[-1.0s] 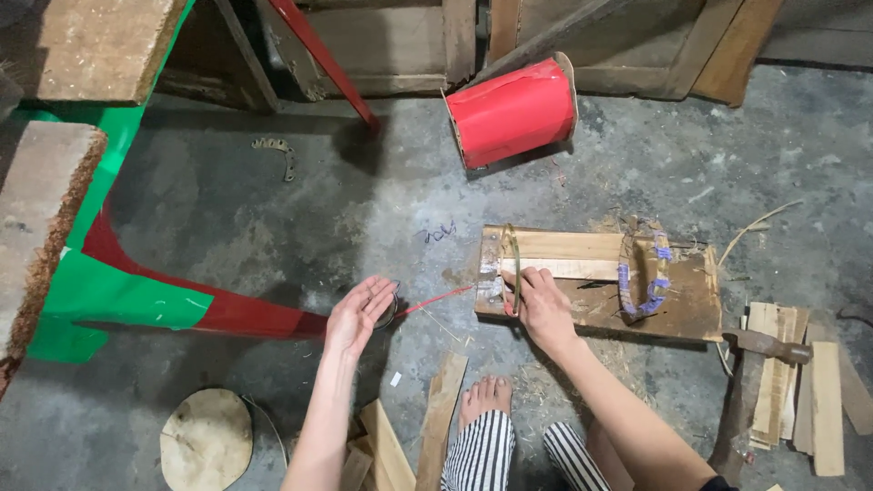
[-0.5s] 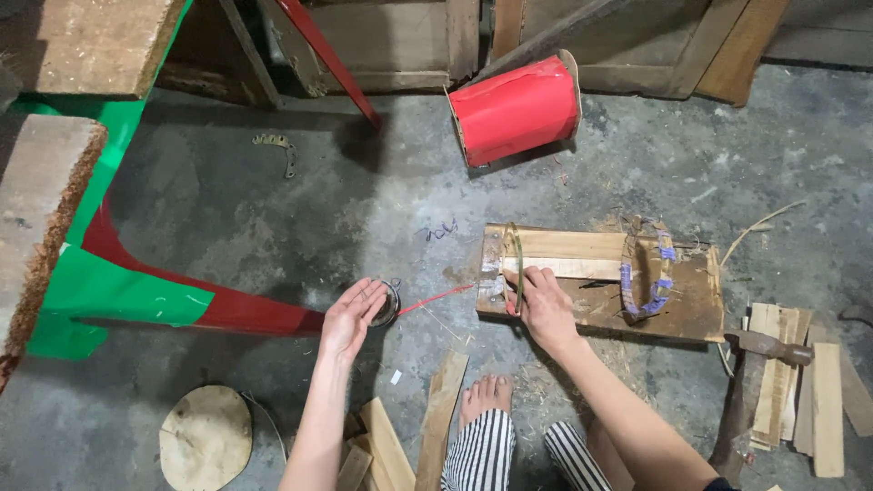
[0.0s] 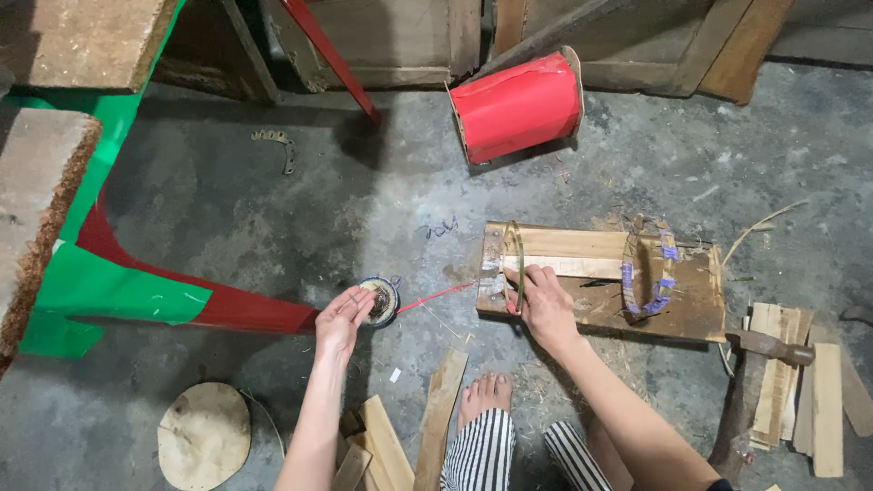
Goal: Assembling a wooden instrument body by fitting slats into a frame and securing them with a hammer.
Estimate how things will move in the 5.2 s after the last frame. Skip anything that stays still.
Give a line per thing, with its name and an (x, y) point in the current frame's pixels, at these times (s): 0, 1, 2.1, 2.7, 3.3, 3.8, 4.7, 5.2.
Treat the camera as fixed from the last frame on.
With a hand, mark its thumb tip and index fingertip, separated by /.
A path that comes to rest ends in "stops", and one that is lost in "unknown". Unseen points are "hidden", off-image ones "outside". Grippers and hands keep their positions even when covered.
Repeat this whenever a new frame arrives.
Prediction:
left hand: (356, 305)/(355, 287) (412, 284)/(420, 274) (499, 272)/(497, 251) (490, 270)/(499, 265) (492, 277)/(495, 266) (486, 271)/(488, 265) (495, 262)/(494, 255) (496, 262)/(496, 256)

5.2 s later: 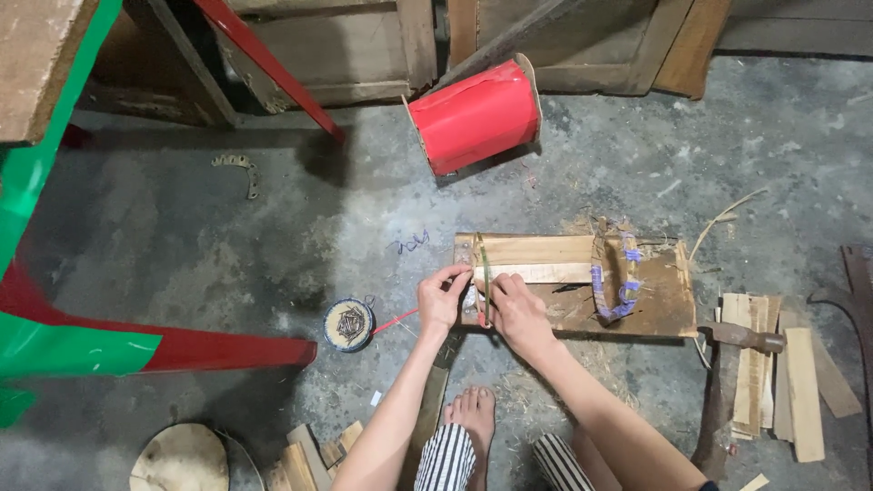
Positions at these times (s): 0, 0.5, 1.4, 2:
right hand: (479, 302)/(490, 299) (479, 301)/(489, 300) (486, 304)/(491, 301) (506, 318)/(504, 304)

